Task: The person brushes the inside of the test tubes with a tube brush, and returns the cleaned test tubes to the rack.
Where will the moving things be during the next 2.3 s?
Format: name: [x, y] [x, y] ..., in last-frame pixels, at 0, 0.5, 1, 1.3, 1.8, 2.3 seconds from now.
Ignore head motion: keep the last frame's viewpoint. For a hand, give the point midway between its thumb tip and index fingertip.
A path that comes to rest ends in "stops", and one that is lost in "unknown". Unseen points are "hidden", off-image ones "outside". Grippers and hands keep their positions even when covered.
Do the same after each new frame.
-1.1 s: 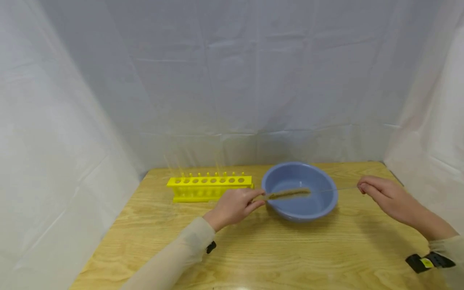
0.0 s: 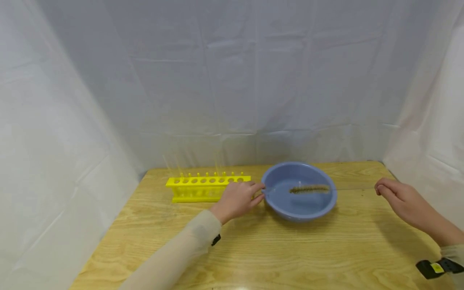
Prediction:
clear glass test tube: [239, 189] [238, 186] [240, 182] [243, 179] [246, 175] [247, 171]

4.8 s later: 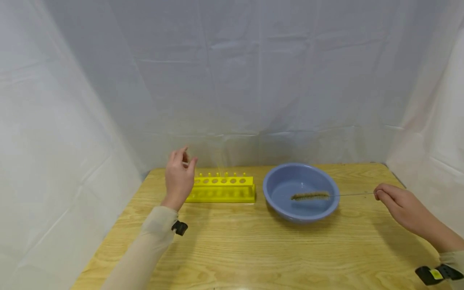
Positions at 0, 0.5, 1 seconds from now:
left hand: [189, 151] [187, 156] [189, 161]

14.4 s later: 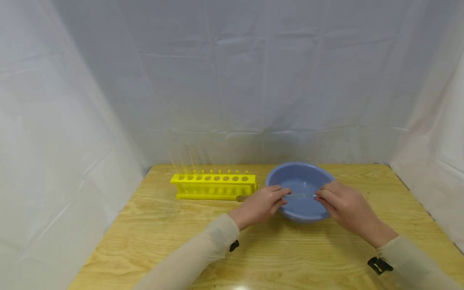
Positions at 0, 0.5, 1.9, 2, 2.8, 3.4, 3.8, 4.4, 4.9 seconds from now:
wire tube brush with brown bristles: [276, 197] [276, 197] [271, 197] [273, 197] [275, 197] [280, 199] [290, 195] [297, 195] [295, 195]
clear glass test tube: [271, 197] [271, 197] [267, 197] [268, 197] [269, 197] [269, 198] [257, 196] [255, 197] [253, 197]
left hand: [282, 196] [283, 197] [278, 196] [279, 197] [279, 199] [276, 198] [268, 195] [264, 195] [263, 196]
right hand: [306, 196] [308, 201] [302, 202] [301, 203] [306, 204] [317, 205] [330, 201] [341, 201] [335, 195]

